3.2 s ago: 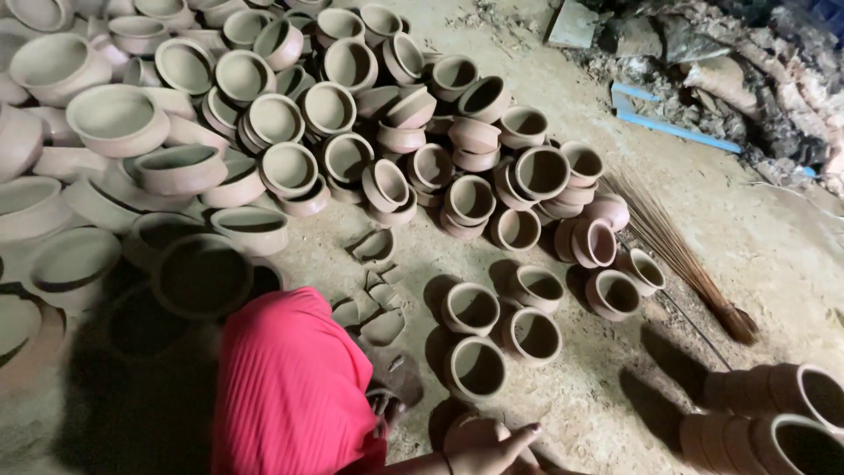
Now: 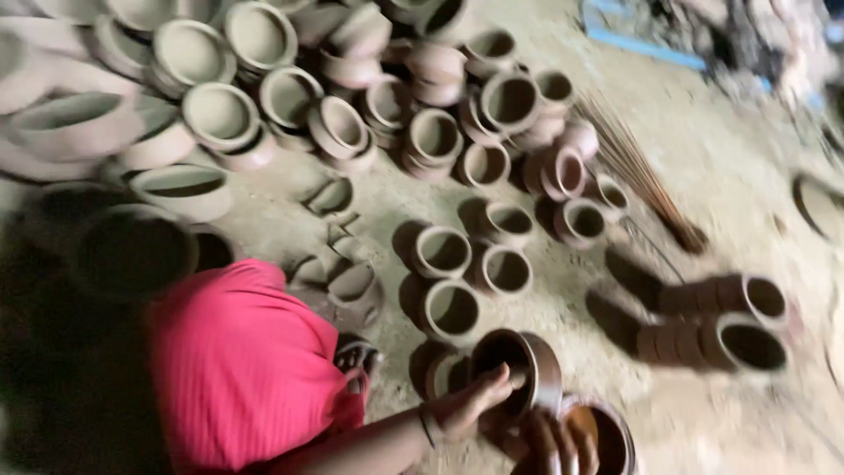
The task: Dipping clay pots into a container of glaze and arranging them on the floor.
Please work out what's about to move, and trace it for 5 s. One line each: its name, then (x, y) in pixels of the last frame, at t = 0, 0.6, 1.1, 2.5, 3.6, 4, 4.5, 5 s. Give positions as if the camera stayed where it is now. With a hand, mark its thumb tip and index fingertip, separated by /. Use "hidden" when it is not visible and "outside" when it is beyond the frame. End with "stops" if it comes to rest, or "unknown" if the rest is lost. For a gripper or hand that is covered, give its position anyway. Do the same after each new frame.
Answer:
small clay pot with brown glaze: (516, 375) (522, 350) (505, 353) (504, 371) (461, 365) (461, 367) (471, 369) (464, 381)
small glaze-soaked sponge: hidden hidden hidden hidden (500, 387) (494, 346) (467, 359) (498, 399)
left hand: (504, 349)/(534, 361) (526, 425)/(542, 378) (490, 344)/(521, 363) (459, 329)/(513, 341) (407, 354)/(402, 335) (436, 406)/(427, 366) (440, 409)/(429, 349) (435, 406)/(426, 361)
right hand: (522, 425)/(531, 419) (569, 406)/(567, 379) (553, 407)/(552, 387) (526, 418)/(537, 407) (494, 389)/(512, 386) (492, 350)/(509, 339) (456, 374)/(455, 354) (483, 412)/(482, 398)

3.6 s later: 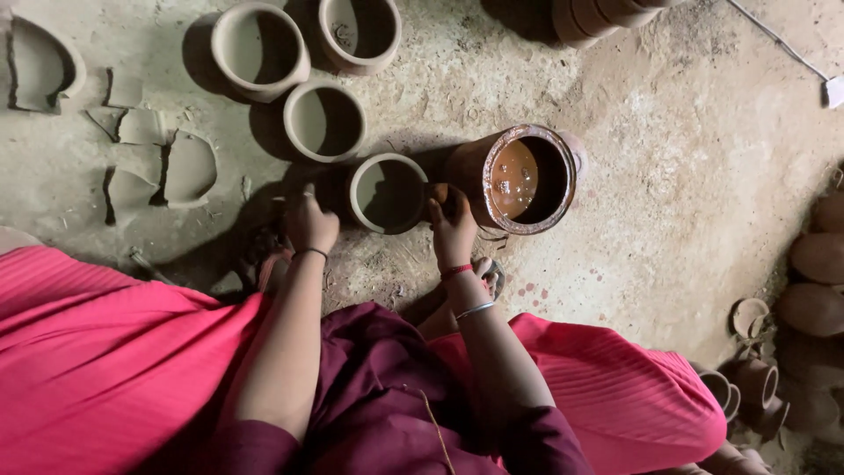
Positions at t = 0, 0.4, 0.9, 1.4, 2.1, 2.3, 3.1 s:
small clay pot with brown glaze: (389, 193) (389, 195) (399, 196) (405, 198) (398, 191) (393, 189) (409, 189)
small glaze-soaked sponge: (439, 194) (412, 158) (384, 199) (439, 215) (416, 251) (434, 252) (430, 215)
left hand: (329, 206)/(312, 190) (388, 236)/(359, 203) (393, 238)/(351, 187) (389, 235)/(356, 197) (388, 232)/(352, 195) (384, 228)/(353, 205) (363, 226)/(334, 213)
right hand: (434, 200)/(451, 185) (412, 165)/(426, 141) (380, 221)/(367, 202) (429, 236)/(422, 223) (425, 261)/(420, 234) (430, 254)/(433, 233) (434, 208)/(431, 222)

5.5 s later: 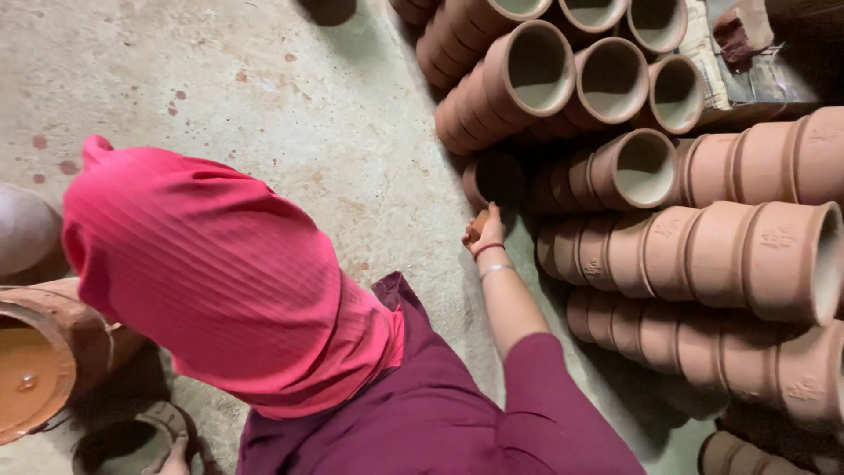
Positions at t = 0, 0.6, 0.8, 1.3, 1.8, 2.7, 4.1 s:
small glaze-soaked sponge: (476, 226) outside outside outside outside outside hidden
left hand: (184, 427)/(177, 435) (138, 472)/(133, 465) outside outside outside outside outside
right hand: (493, 202)/(483, 218) outside outside outside outside outside outside

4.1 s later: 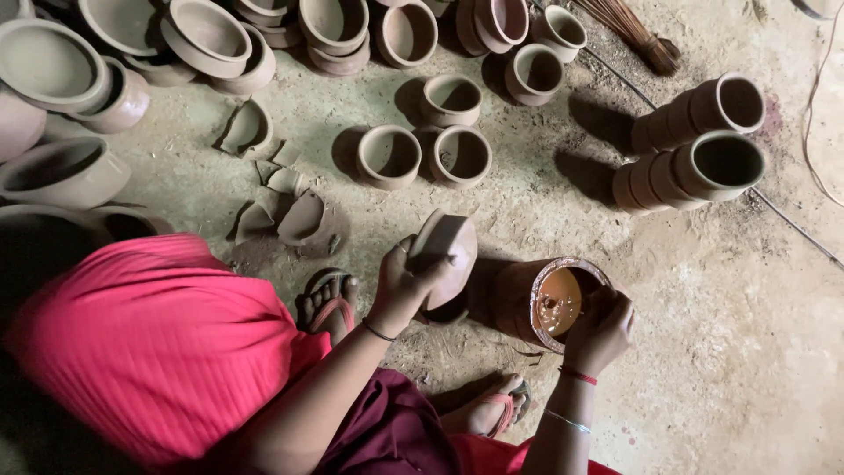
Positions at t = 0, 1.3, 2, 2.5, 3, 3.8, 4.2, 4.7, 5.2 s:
small round clay pot: (444, 260) (465, 272) (479, 275) (487, 283) (489, 283) (465, 275) (485, 286) (501, 322) (478, 306)
small glaze-soaked sponge: hidden (480, 289) hidden hidden hidden hidden hidden (548, 311) (530, 295)
left hand: (454, 272)/(446, 242) (419, 241)/(444, 242) (435, 250)/(461, 248) (439, 256)/(461, 258) (412, 250)/(445, 262) (408, 261)/(443, 256) (434, 262)/(468, 257) (480, 303)/(465, 324) (472, 288)/(449, 307)
right hand: (598, 295)/(608, 296) (477, 313)/(474, 288) (498, 309)/(497, 292) (502, 328)/(487, 305) unknown

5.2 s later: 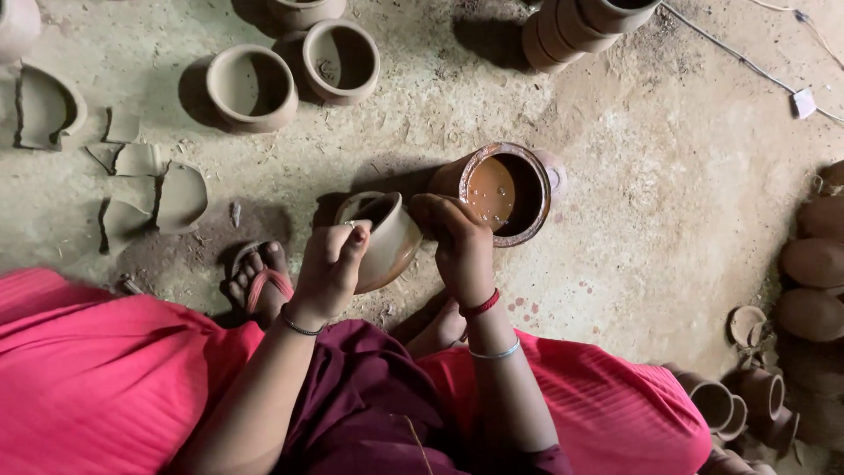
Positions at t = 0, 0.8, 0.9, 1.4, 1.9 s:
small round clay pot: (378, 241) (390, 216) (381, 213) (381, 208) (392, 200)
small glaze-soaked sponge: (426, 212) (411, 257) (410, 248) (408, 203) (427, 211)
left hand: (355, 230)/(348, 254) (333, 212)/(394, 203) (374, 246)/(404, 207) (399, 271)/(401, 209) (394, 272)/(406, 208)
right hand: (439, 232)/(416, 200) (400, 260)/(393, 243) (414, 223)/(407, 199) (423, 224)/(414, 201) (427, 232)/(423, 209)

